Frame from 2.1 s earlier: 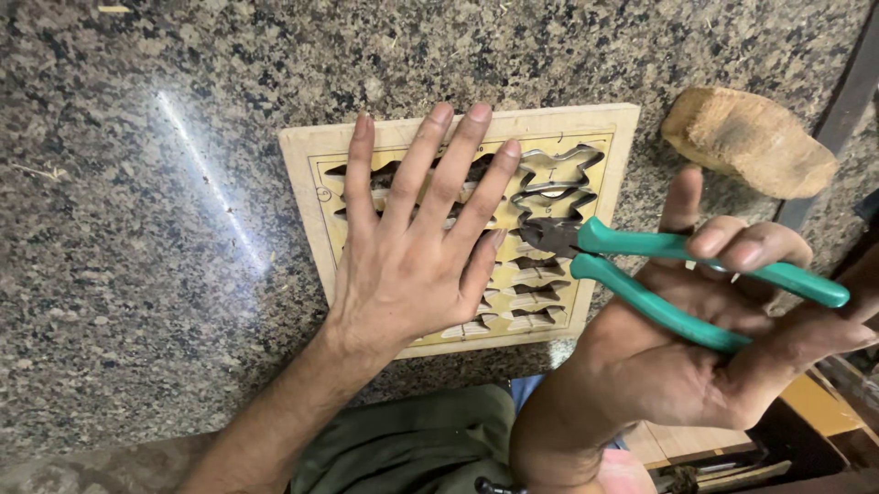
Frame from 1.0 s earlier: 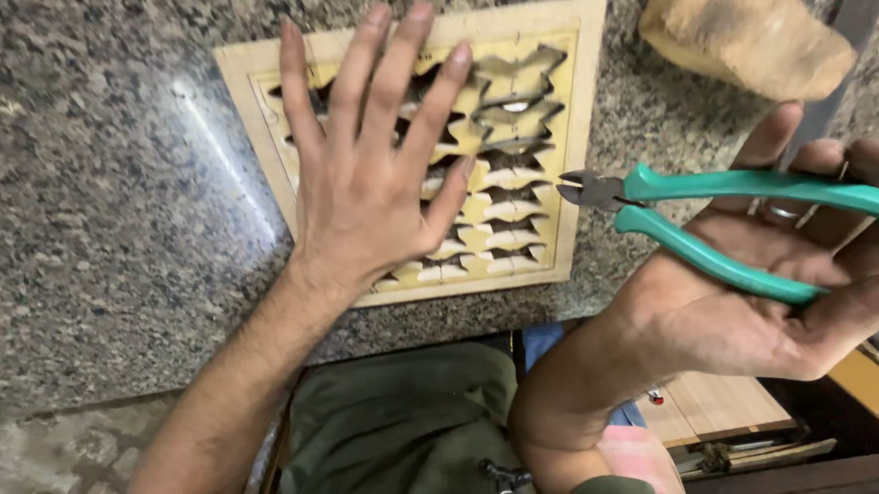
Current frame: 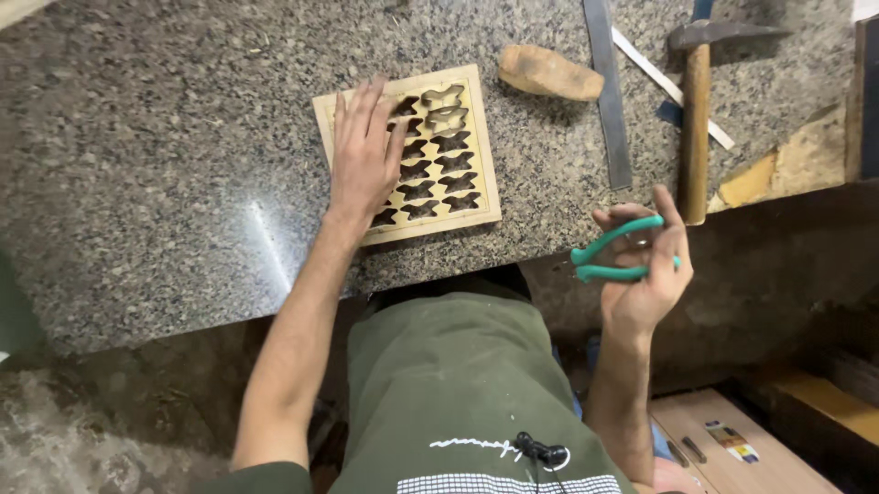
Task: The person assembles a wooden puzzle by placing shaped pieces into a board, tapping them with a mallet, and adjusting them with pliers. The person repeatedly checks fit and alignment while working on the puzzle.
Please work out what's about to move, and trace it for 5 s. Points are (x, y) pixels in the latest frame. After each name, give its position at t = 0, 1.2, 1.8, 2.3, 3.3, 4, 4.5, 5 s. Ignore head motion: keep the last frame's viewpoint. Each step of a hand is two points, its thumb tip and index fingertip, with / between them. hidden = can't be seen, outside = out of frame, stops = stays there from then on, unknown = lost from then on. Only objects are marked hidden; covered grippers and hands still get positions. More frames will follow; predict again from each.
square wooden board with shaped cutouts: (409, 156) (404, 165) (401, 151) (413, 154) (427, 156) (435, 155) (434, 155) (428, 161)
green-handled pliers: (614, 254) (619, 104) outside stops
hammer with wooden handle: (698, 103) (698, 103) (698, 103) (683, 83) (702, 88) (711, 86) (712, 86) (717, 94)
left hand: (402, 127)/(392, 106) (439, 175)/(414, 140) (432, 147)/(404, 85) (440, 139)/(407, 91) (460, 97)/(446, 87) (403, 110)/(393, 100) (493, 185)/(462, 153) (511, 210)/(482, 159)
right hand: (679, 232)/(655, 195) (612, 111)/(612, 83) (596, 50)/outside (651, 143)/(664, 103) (695, 132)/(685, 98) (708, 134)/(705, 95) (705, 124)/(735, 85) (715, 125)/(741, 93)

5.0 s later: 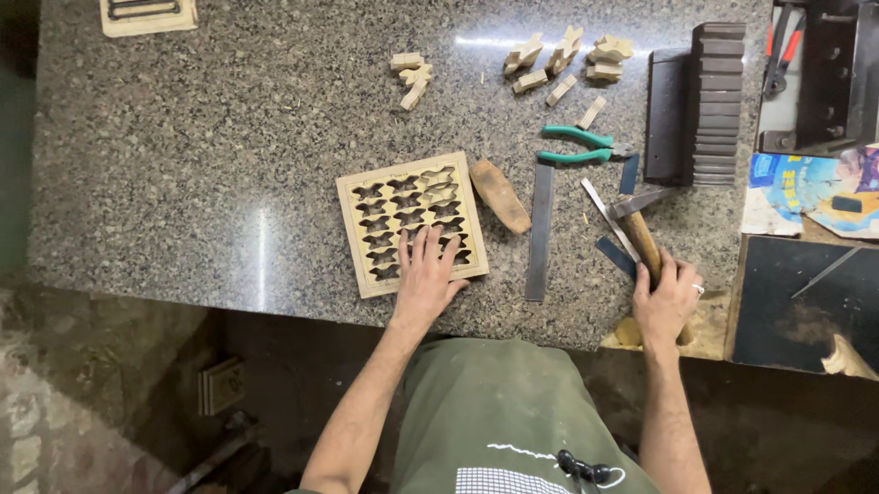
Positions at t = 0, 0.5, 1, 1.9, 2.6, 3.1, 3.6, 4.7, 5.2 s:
left hand: (467, 284)/(454, 236) (465, 283)/(455, 240) (418, 212)/(413, 200) (419, 224)/(419, 216) (419, 225)/(421, 217) (416, 219)/(415, 212) (433, 200)/(413, 181) (430, 202)/(419, 184) (432, 206)/(423, 192)

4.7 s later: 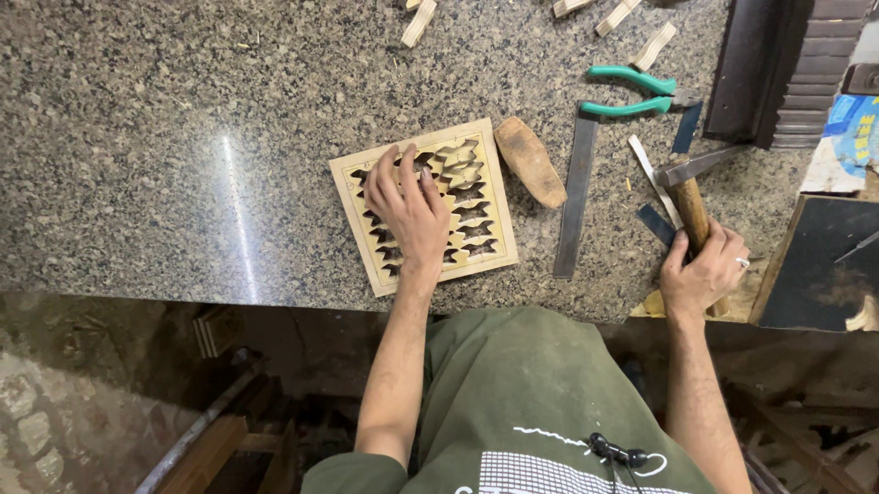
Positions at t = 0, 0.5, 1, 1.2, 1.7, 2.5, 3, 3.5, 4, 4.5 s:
left hand: (426, 172)/(411, 149) (429, 177)/(417, 160) (433, 181)/(430, 175) (429, 182)/(427, 175) (430, 188)/(423, 176) (474, 198)/(445, 143) (468, 197)/(443, 147) (458, 192)/(434, 153) (454, 191)/(434, 156) (451, 190)/(433, 160)

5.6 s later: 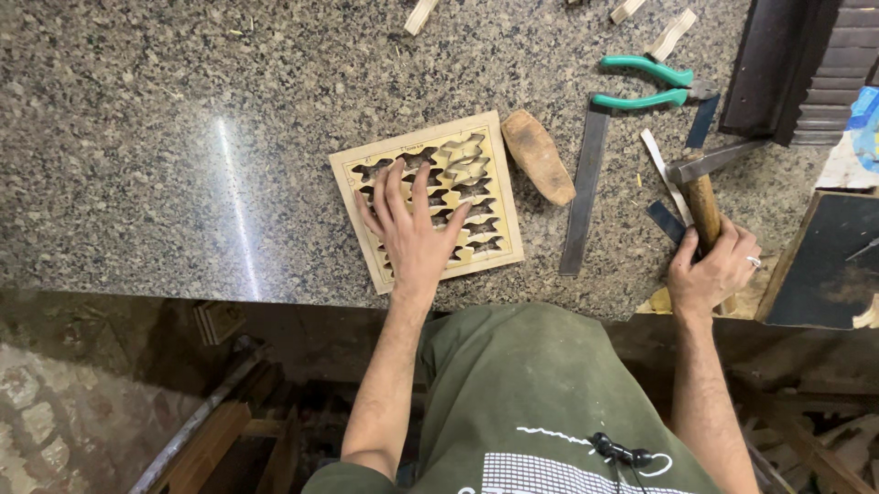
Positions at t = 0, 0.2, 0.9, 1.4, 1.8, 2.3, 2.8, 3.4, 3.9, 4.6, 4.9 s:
square wooden board with shaped cutouts: (427, 203) (429, 203) (429, 203) (416, 195) (390, 161) (392, 145) (396, 149) (393, 131) (380, 128) stops
hammer with wooden handle: (705, 210) (706, 209) (707, 206) (709, 204) (714, 203) (713, 182) (715, 177) (718, 174) (723, 171) (730, 169) (730, 172)
left hand: (469, 208)/(421, 170) (470, 209)/(423, 168) (433, 202)/(382, 173) (408, 190)/(373, 143) (385, 158)/(412, 87) (422, 159)/(471, 112) (335, 197)/(308, 172) (321, 173)/(291, 145) (312, 163)/(278, 135) (305, 165)/(269, 143) (314, 164)/(281, 144)
right hand: (692, 234)/(720, 223) (693, 236)/(721, 224) (695, 232)/(724, 219) (694, 232)/(724, 219) (702, 229)/(731, 217) (701, 213)/(728, 201) (704, 209)/(732, 195) (707, 207)/(734, 195) (711, 204)/(739, 191) stops

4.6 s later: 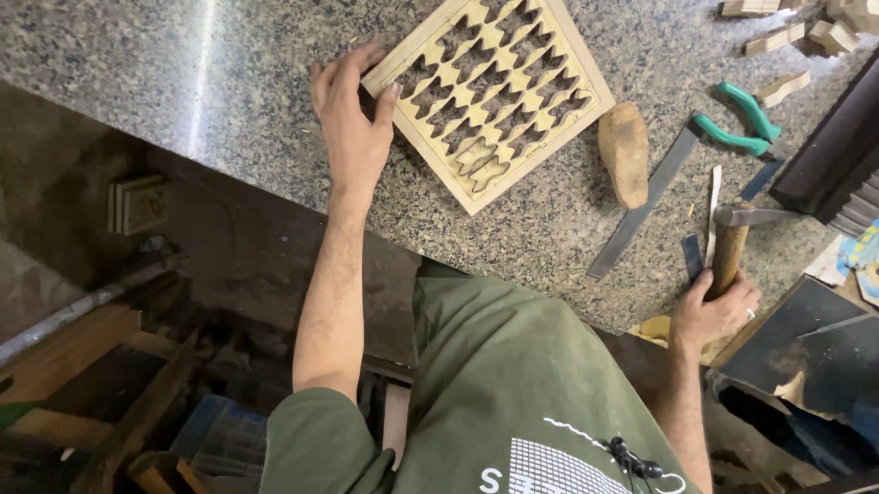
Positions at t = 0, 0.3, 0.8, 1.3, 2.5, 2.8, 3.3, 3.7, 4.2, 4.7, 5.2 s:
square wooden board with shaped cutouts: (490, 89) (494, 93) (496, 92) (500, 88) (528, 82) (533, 87) (527, 86) (528, 86) (515, 80) (499, 69) (496, 65)
hammer with wooden handle: (728, 252) (726, 256) (730, 257) (731, 261) (724, 258) (721, 263) (723, 262) (726, 262) (737, 270) stops
left hand: (397, 88)/(376, 47) (404, 92)/(387, 54) (406, 85)/(392, 49) (408, 79)/(400, 45) (506, 191)/(495, 137) (506, 196)/(494, 138) (502, 191)/(484, 133) (504, 193)/(487, 136) (484, 192)/(471, 130) (474, 181)/(458, 124) (462, 171)/(428, 113)
right hand: (706, 277)/(733, 275) (706, 278)/(731, 275) (708, 279)/(734, 276) (709, 283)/(735, 280) (705, 274)/(734, 274) (703, 279)/(733, 275) (705, 278)/(733, 277) (706, 283)/(736, 277) (685, 274)/(723, 269) (612, 240)/(636, 226) (609, 241)/(633, 228)

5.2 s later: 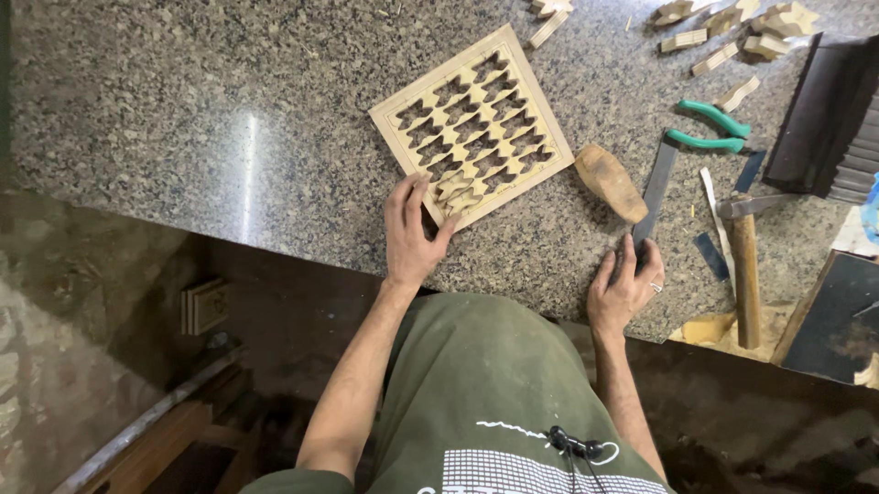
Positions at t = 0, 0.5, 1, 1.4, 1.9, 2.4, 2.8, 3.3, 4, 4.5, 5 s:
left hand: (462, 218)/(424, 178) (444, 209)/(435, 198) (443, 210)/(438, 196) (442, 210)/(434, 194) (441, 210)/(426, 184) (441, 210)/(422, 181) (429, 192)/(406, 159) (410, 183)/(418, 152) (423, 199)/(439, 177) (435, 217)/(454, 194) (443, 229)/(461, 206)

